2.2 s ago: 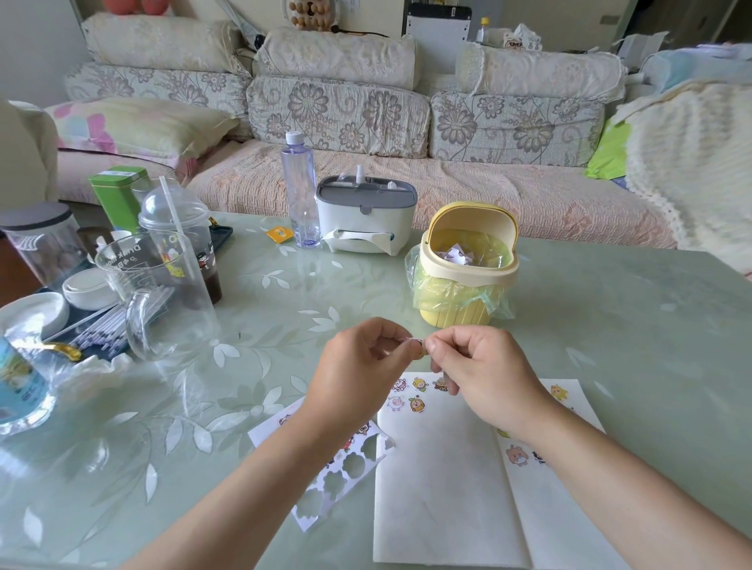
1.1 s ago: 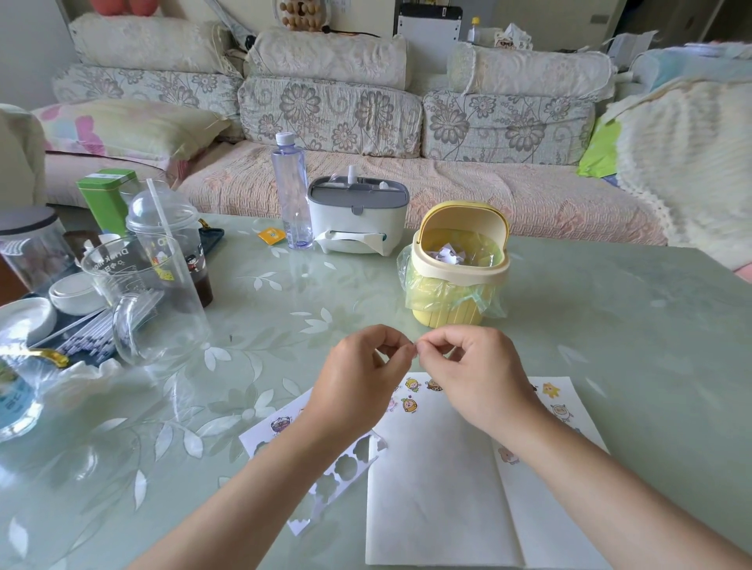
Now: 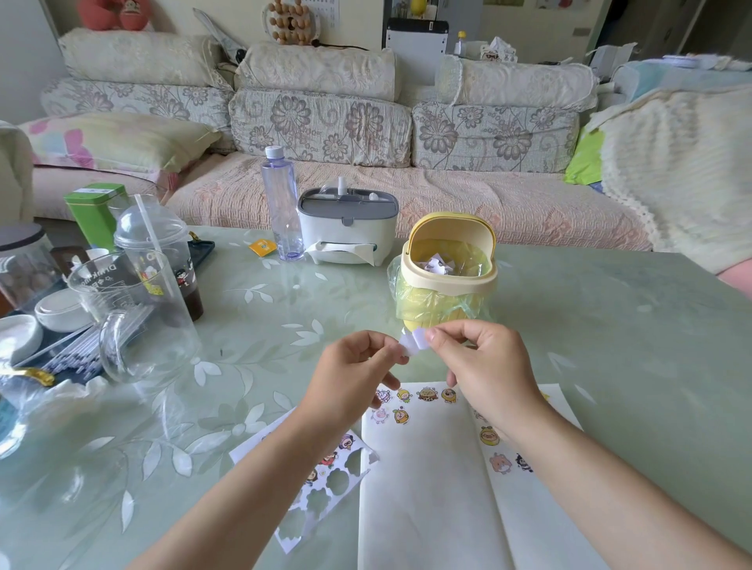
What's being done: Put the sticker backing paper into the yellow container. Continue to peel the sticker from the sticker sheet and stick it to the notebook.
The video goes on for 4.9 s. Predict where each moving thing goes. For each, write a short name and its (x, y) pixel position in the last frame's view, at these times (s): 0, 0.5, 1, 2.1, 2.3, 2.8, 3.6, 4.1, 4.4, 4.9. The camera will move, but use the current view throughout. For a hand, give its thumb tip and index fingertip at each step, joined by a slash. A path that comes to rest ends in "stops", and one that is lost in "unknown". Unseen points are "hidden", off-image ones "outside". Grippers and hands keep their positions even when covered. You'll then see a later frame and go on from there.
red and yellow cartoon sticker: (408, 343) (400, 322) (400, 323) (396, 327) (394, 326) (389, 327) (421, 360) (424, 409) (422, 415) (418, 415)
small white sticker backing paper: (421, 338) (457, 275) hidden (447, 247) hidden hidden hidden hidden hidden hidden
left hand: (396, 347)/(404, 357) (385, 323)/(394, 335) (388, 321)/(392, 331) (391, 320)/(389, 334) (390, 318)/(391, 333) (385, 332)/(383, 342) (409, 356)/(411, 367) (411, 413)/(415, 379) stops
right hand: (430, 328)/(426, 336) (459, 270)/(459, 273) (391, 296)/(392, 307) (449, 244)/(446, 241) (447, 250)/(438, 238) (412, 336)/(398, 319) (428, 357)/(426, 355) (419, 404)/(427, 409) (417, 407)/(423, 413) (416, 409)/(419, 414)

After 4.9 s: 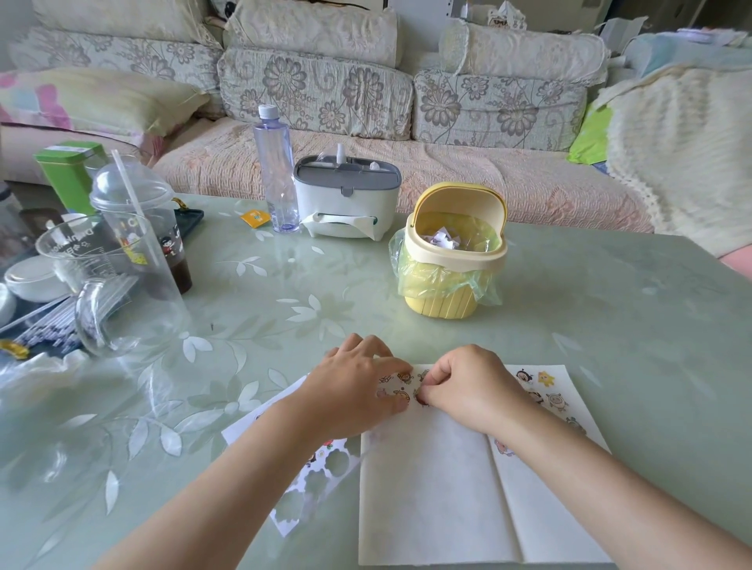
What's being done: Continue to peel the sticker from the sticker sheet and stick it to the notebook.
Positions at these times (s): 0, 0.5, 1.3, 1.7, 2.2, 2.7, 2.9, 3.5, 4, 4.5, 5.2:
white cartoon sticker sheet: (303, 461) (303, 461) (303, 461) (303, 461) (303, 461) (303, 461) (303, 461) (303, 461) (284, 434) (288, 450) (291, 470)
left hand: (410, 394)/(417, 358) (407, 398)/(428, 393) (415, 425)/(414, 404) (425, 437)/(425, 406) (426, 424)/(425, 398) (431, 424)/(418, 402) (422, 408)/(426, 392) (322, 443)/(310, 372) (314, 425)/(294, 356) (312, 375)/(322, 347) (323, 401)/(321, 411)
right hand: (419, 390)/(422, 395) (447, 407)/(429, 383) (451, 430)/(422, 392) (450, 436)/(432, 405) (445, 434)/(420, 387) (449, 450)/(429, 409) (446, 441)/(426, 406) (346, 413)/(350, 405) (316, 387)/(327, 394) (310, 379)/(299, 380) (325, 405)/(334, 401)

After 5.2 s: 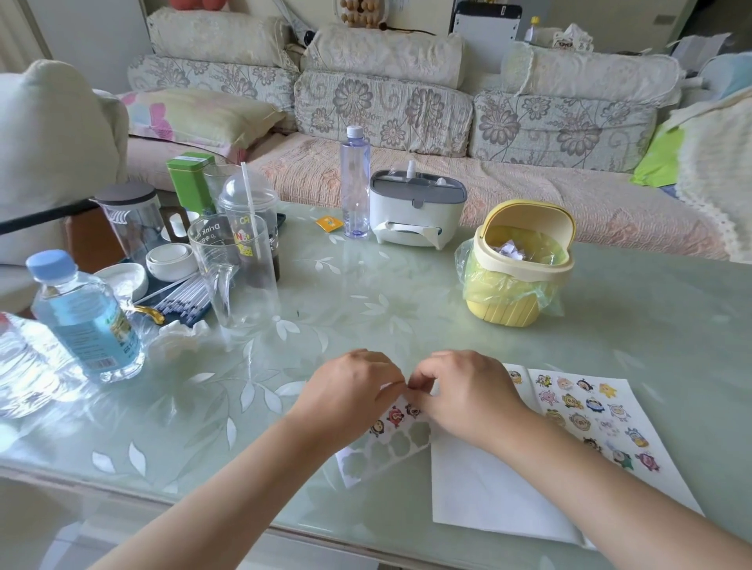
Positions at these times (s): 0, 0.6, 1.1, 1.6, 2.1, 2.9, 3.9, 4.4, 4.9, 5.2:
white cartoon sticker sheet: (380, 433) (374, 426) (379, 427) (372, 415) stops
pale blue cartoon sticker: hidden hidden hidden (428, 384) (475, 357) (521, 348) (531, 324) (528, 326) (532, 327) (533, 330)
left hand: (402, 382)/(399, 391) (392, 416)/(389, 414) (395, 409)/(411, 379) (393, 383)/(401, 365) (471, 366)/(471, 361) (510, 349)/(514, 360) (526, 321)/(522, 328) (522, 323)/(525, 333) stops
right hand: (404, 385)/(410, 384) (410, 393)/(419, 407) (414, 389)/(411, 389) (433, 385)/(421, 386) (494, 345)/(484, 339) (522, 353)/(532, 361) (537, 323)/(526, 330) (532, 321)/(525, 338) (533, 323)/(528, 332) (535, 327)/(530, 339)

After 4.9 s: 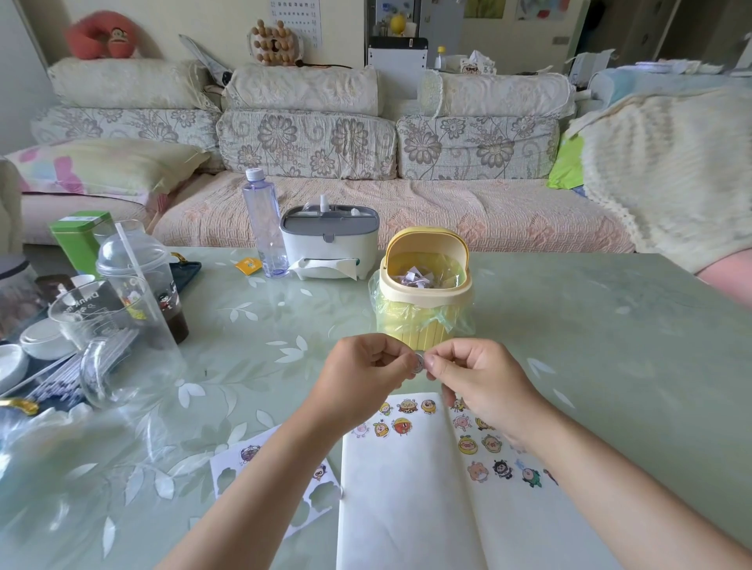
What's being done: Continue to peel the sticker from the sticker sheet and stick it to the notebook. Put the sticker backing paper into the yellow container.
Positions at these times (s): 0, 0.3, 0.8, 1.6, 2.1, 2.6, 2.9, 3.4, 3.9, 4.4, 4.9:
pale blue cartoon sticker: (422, 361) (423, 364) (423, 363) (419, 356) (410, 349) (370, 325) (373, 326) (388, 350) (428, 401) (423, 426) (419, 428)
small white sticker backing paper: hidden hidden hidden hidden hidden (418, 300) (414, 274) hidden hidden hidden hidden
left hand: (414, 357)/(415, 368) (416, 360)/(417, 372) (415, 359)/(419, 369) (410, 359)/(413, 369) (412, 350)/(411, 363) (365, 323)/(366, 335) (364, 326)/(370, 336) (380, 351)/(388, 357) (407, 410)/(418, 395) (416, 434)/(424, 398) (415, 436)/(423, 398)
right hand: (425, 355)/(419, 367) (427, 359)/(419, 374) (428, 359)/(422, 375) (423, 359)/(419, 369) (412, 347)/(410, 349) (422, 294)/(420, 298) (417, 267)/(417, 259) (392, 367)/(393, 350) (433, 400)/(438, 409) (426, 422)/(449, 434) (420, 422)/(428, 430)

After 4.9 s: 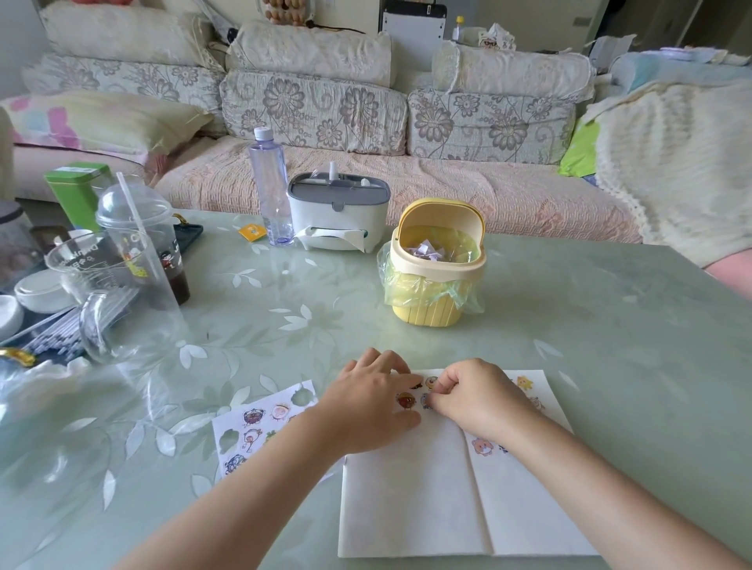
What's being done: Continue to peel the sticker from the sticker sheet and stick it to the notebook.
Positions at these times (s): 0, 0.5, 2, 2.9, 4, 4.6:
white cartoon sticker sheet: (273, 431) (273, 431) (273, 431) (279, 453) (298, 423) (307, 391)
left hand: (420, 408)/(429, 372) (414, 412)/(430, 402) (427, 434)/(433, 406) (296, 444)/(303, 378) (293, 372)/(302, 379) (297, 345)/(304, 356)
right hand: (427, 395)/(433, 403) (448, 419)/(437, 420) (455, 444)/(434, 422) (329, 417)/(325, 397) (327, 362)/(321, 344) (314, 333)/(310, 338)

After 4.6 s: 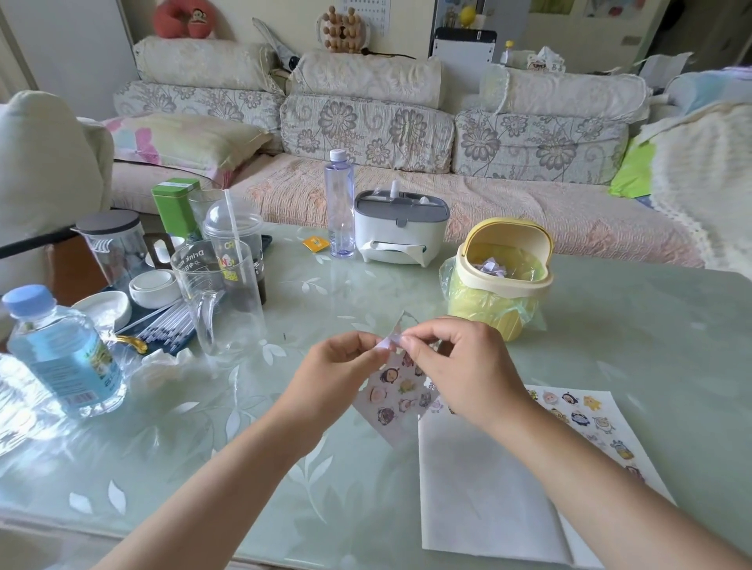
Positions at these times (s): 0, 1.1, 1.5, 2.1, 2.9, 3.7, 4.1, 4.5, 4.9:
white cartoon sticker sheet: (399, 390) (373, 391) (373, 413) stops
purple cartoon sticker: (394, 341) (387, 358) (402, 365) (425, 349) (470, 342) (498, 346) (498, 339) (501, 339) (505, 343)
left hand: (387, 348)/(394, 359) (331, 360)/(338, 376) (376, 350)/(387, 356) (424, 357)/(423, 359) (466, 342)/(471, 347) (495, 346)/(501, 354) stops
right hand: (404, 338)/(401, 343) (397, 362)/(396, 364) (409, 365)/(403, 366) (436, 346)/(433, 353) (475, 340)/(474, 349) (504, 348)/(499, 356) (504, 342)/(497, 351) stops

